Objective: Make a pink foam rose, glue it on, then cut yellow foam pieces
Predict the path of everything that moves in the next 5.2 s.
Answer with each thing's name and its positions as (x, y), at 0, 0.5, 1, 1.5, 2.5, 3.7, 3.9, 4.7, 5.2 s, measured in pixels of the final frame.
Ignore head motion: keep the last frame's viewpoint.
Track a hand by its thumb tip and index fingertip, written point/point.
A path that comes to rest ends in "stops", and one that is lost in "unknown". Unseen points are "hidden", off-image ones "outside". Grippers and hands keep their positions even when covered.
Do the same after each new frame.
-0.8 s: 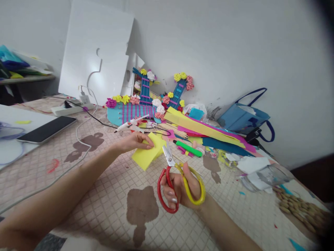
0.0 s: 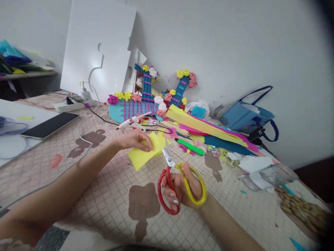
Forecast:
scissors with red and yellow handles: (177, 178) (177, 177) (176, 177) (176, 177) (175, 178) (180, 170) (192, 159) (212, 161) (216, 162)
thin stack of yellow foam squares: (144, 153) (144, 153) (143, 151) (145, 154) (146, 158) (147, 159) (146, 157) (150, 149) (160, 164)
left hand: (149, 152)/(151, 150) (147, 152)/(150, 152) (146, 151)/(148, 151) (148, 156)/(150, 156) (149, 162)/(154, 161) (150, 162)/(152, 164) (152, 155)/(154, 156) (157, 143)/(153, 129) (166, 160)/(167, 147)
right hand: (184, 161)/(165, 184) (184, 161)/(168, 186) (181, 163)/(172, 187) (182, 162)/(167, 188) (181, 163)/(164, 186) (184, 161)/(173, 180) (185, 156)/(186, 160) (210, 154)/(213, 154) (174, 158)/(176, 158)

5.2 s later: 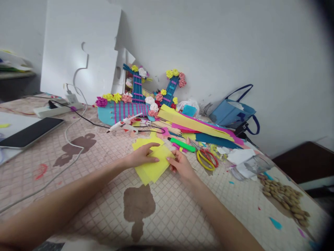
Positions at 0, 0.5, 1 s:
thin stack of yellow foam squares: (153, 165) (148, 146) (148, 146)
left hand: (160, 160)/(160, 147) (150, 138)/(149, 130) (143, 143)/(147, 140)
right hand: (166, 158)/(169, 157) (170, 158)/(171, 160) (183, 154)/(181, 155)

